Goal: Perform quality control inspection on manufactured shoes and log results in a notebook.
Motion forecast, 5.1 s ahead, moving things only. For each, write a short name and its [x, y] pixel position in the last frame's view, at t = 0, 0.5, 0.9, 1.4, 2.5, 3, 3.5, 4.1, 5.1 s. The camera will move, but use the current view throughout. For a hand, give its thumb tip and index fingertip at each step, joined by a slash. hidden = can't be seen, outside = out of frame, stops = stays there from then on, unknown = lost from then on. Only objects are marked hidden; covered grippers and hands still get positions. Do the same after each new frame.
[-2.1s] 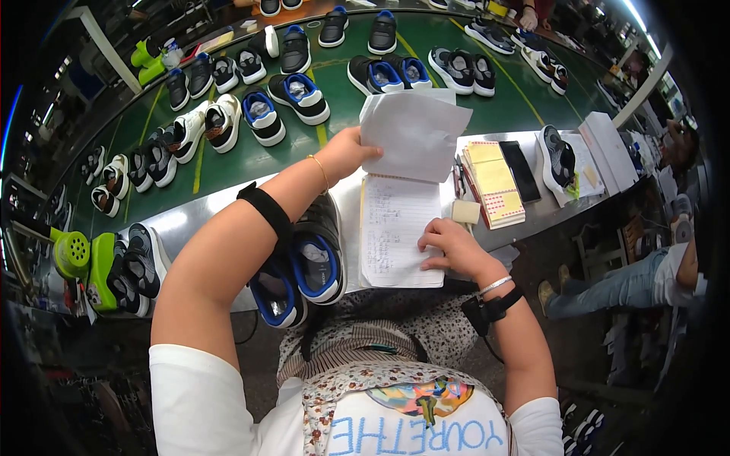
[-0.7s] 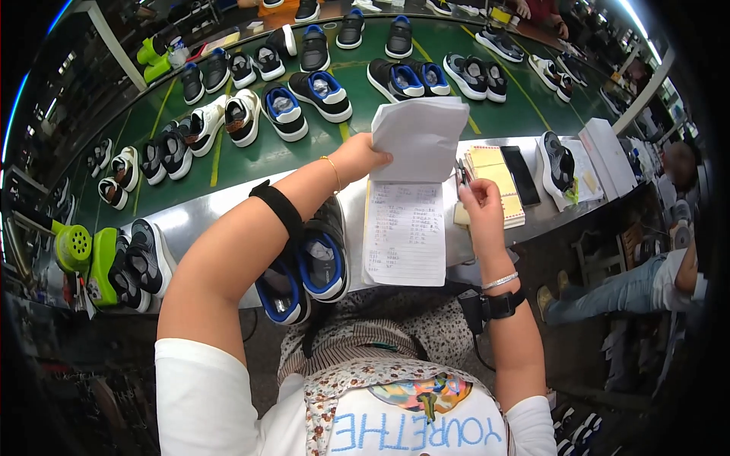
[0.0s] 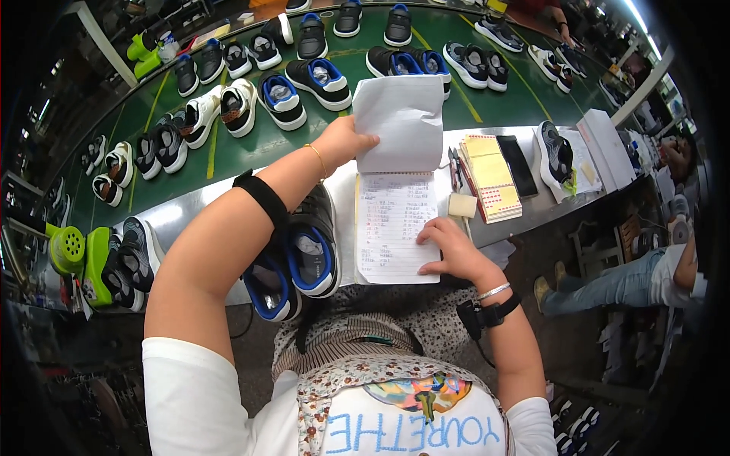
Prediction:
spiral notebook: [397, 219] [389, 220] [385, 222] [379, 224] [370, 228] [364, 231] [358, 233] [353, 235] hidden
left hand: [379, 141]/[374, 131] [373, 136]/[368, 127] [365, 133]/[363, 124] [357, 135]/[355, 126] [348, 136]/[347, 128] [344, 139]/[343, 130] [338, 141]/[337, 133] [333, 142]/[331, 134] unknown
right hand: [423, 271]/[422, 243] [422, 264]/[433, 249] [431, 268]/[419, 277] [414, 268]/[402, 275] [414, 274]/[420, 277] [398, 286]/[404, 264] [392, 290]/[394, 270] [387, 292]/[389, 273] unknown

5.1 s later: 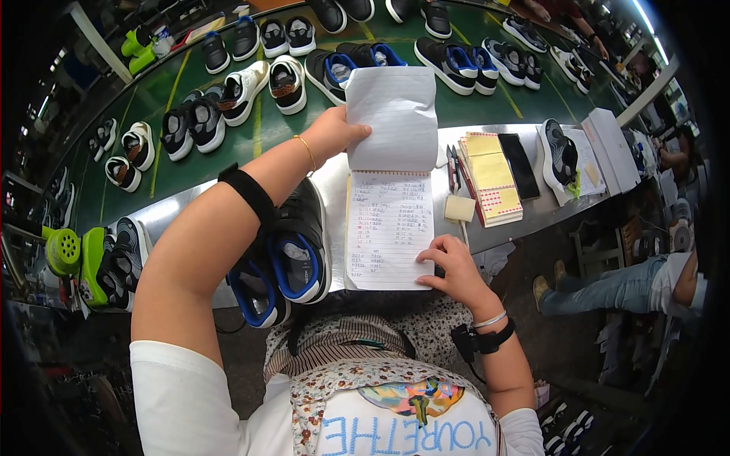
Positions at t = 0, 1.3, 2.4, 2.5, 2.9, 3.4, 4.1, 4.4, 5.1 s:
spiral notebook: hidden [379, 226] [371, 233] [369, 234] [364, 240] [360, 242] [353, 238] stops

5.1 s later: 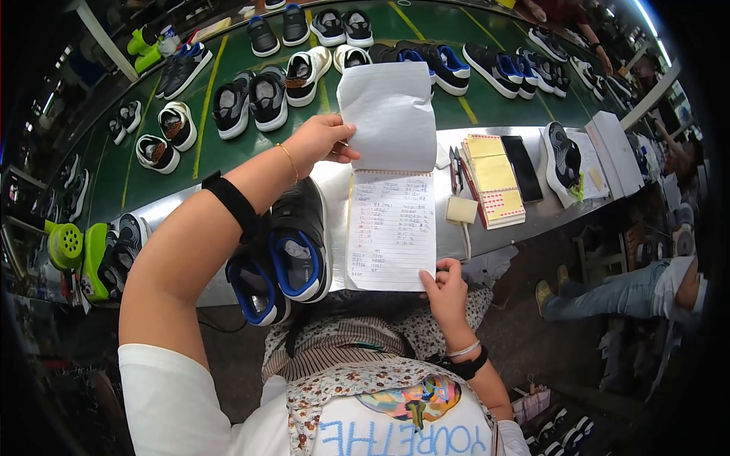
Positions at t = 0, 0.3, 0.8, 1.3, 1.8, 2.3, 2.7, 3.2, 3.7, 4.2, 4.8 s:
spiral notebook: [392, 222] [391, 223] [386, 224] [384, 224] [378, 230] [375, 227] [377, 225] [370, 267] [379, 219] [365, 215] [351, 223]
black sneaker with blue lining, left foot: [255, 283] [255, 283] [255, 283] [255, 283] [255, 283] [255, 283] [255, 283] [255, 283] [255, 283] [255, 283] [232, 268]
black sneaker with blue lining, right foot: [299, 241] [299, 241] [299, 241] [299, 241] [299, 241] [299, 241] [299, 241] [299, 241] [299, 241] [299, 241] [271, 244]
left hand: [355, 126]/[355, 136] [353, 126]/[353, 136] [351, 126]/[351, 136] [350, 123]/[351, 132] [368, 201]/[374, 177] [363, 182]/[367, 160] [353, 171]/[359, 148] [318, 221]/[323, 190] [210, 201]/[214, 173] [202, 250]/[201, 238] [236, 293]/[226, 265]
right hand: [423, 272]/[435, 267] [421, 272]/[434, 267] [417, 273]/[432, 268] [415, 276]/[429, 270] [415, 273]/[417, 265] [419, 269]/[413, 253] [424, 262]/[426, 247] [400, 311]/[402, 272] [401, 236]/[422, 220] [340, 244]/[352, 209] [276, 273]/[299, 232]

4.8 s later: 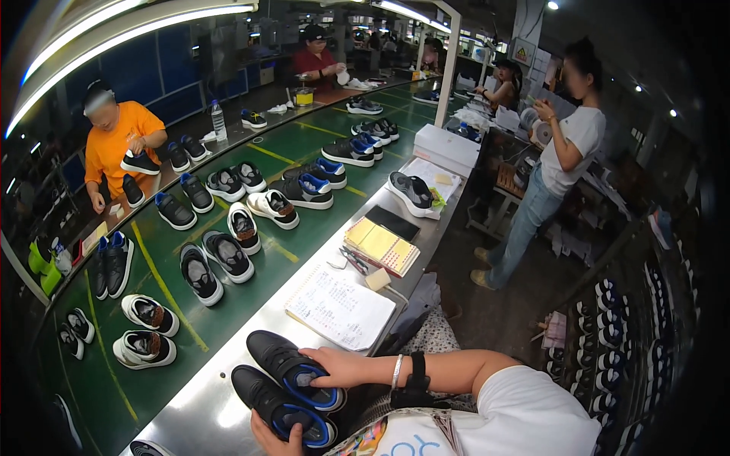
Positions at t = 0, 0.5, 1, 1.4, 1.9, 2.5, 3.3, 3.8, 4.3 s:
black sneaker with blue lining, left foot: [279, 407] [228, 432] outside stops
black sneaker with blue lining, right foot: [294, 369] [244, 396] outside stops
pair of black sneakers with blue lining: [352, 149] [352, 149] [352, 149] [352, 149] [352, 149] [352, 149] [352, 149] [339, 164] [341, 178]
pair of grey striped sneakers: [375, 131] [375, 131] [375, 131] [375, 131] [375, 131] [375, 131] [366, 137] [363, 144] [365, 148]
left hand: [295, 426]/[267, 414] [245, 454]/[215, 437] outside/[146, 451] [259, 396]/[237, 361] [275, 285]/[270, 264] [342, 197]/[327, 180] [348, 189]/[334, 190] [344, 200]/[328, 197] [343, 197]/[328, 194]
right hand: [314, 384]/[303, 351] [273, 415]/[257, 378] [341, 399]/[303, 375] [427, 362]/[403, 342] [409, 185]/[400, 185] [394, 146]/[389, 135] [383, 154]/[379, 148] [381, 162]/[376, 157] [367, 167]/[372, 165]

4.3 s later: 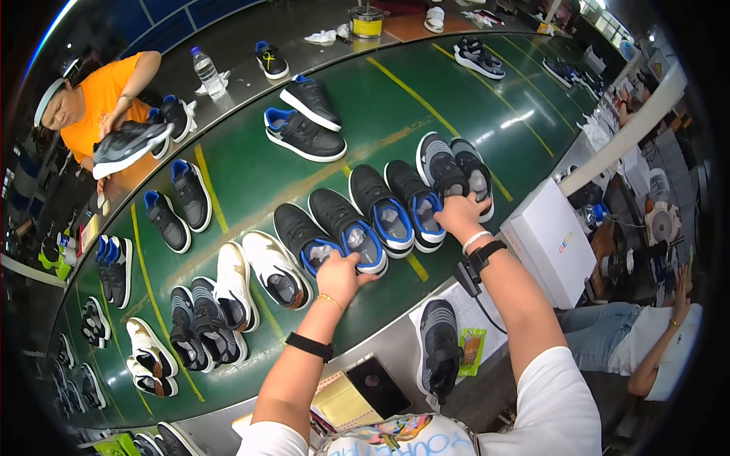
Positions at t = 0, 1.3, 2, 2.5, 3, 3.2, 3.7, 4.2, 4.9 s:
pair of black sneakers with blue lining: [328, 237] [374, 373] [346, 385] stops
pair of black sneakers with blue lining: [397, 209] [451, 310] [432, 329] stops
pair of grey striped sneakers: [454, 173] [510, 273] [505, 281] stops
pair of grey striped sneakers: [206, 325] [206, 325] [216, 312] [101, 367] [107, 407] stops
white and gold sneaker, left foot: [235, 286] [235, 286] [235, 286] [251, 278] [200, 376] [203, 447] outside outside [203, 440]
white and gold sneaker, right foot: [277, 270] [277, 270] [280, 259] [283, 261] [227, 368] [228, 451] outside [214, 447] [224, 438]
white and gold sneaker, left foot: [152, 377] [152, 377] [152, 377] [152, 377] [152, 377] [154, 354] [112, 382] [112, 390] [112, 390]
white and gold sneaker, right foot: [152, 347] [152, 347] [152, 347] [152, 347] [152, 347] [157, 325] [119, 378] [123, 391] [123, 391]
left hand: [374, 279]/[356, 262] [405, 434]/[403, 402] [255, 346]/[238, 332] [127, 405]/[115, 397] [159, 379]/[145, 354] [184, 349]/[166, 329] [136, 399]/[119, 385] outside outside/[191, 440]
right hand: [440, 217]/[451, 209] [493, 333]/[502, 314] [303, 296]/[282, 283] [284, 297]/[284, 273] [254, 395]/[246, 378] outside outside outside [261, 435]/[260, 425]

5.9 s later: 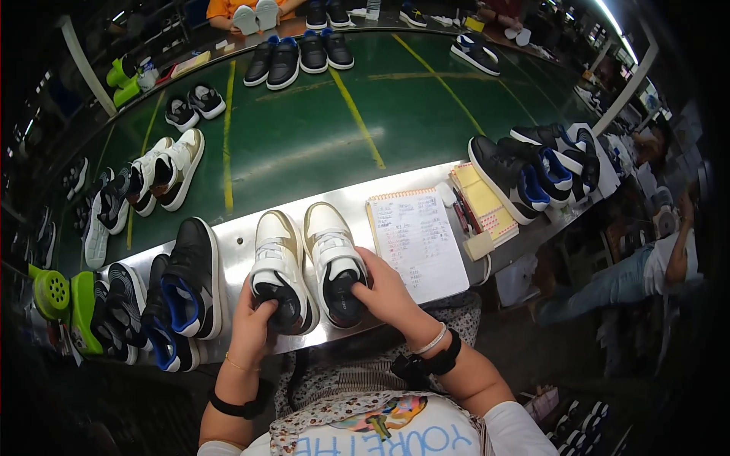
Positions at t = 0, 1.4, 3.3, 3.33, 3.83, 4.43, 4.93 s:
white and gold sneaker, left foot: [283, 270] [296, 277] [418, 69] stops
white and gold sneaker, right foot: [335, 263] [347, 266] [443, 76] stops
white and gold sneaker, left foot: [148, 174] [148, 174] [148, 174] [151, 173] [169, 197] [236, 283] [231, 287]
white and gold sneaker, right foot: [179, 169] [179, 169] [182, 154] [185, 153] [211, 185] [292, 263] [305, 265]
left hand: [274, 304]/[266, 273] [247, 292]/[252, 274] [247, 334]/[240, 321] [247, 335]/[240, 322] [241, 329]/[235, 317] [246, 309]/[227, 281] [237, 317]/[242, 290]
right hand: [352, 283]/[356, 251] [351, 273]/[351, 248] [177, 197]/[166, 172] [171, 200]/[163, 174] [190, 220]/[203, 194] [314, 287]/[320, 253] [327, 298]/[311, 272]

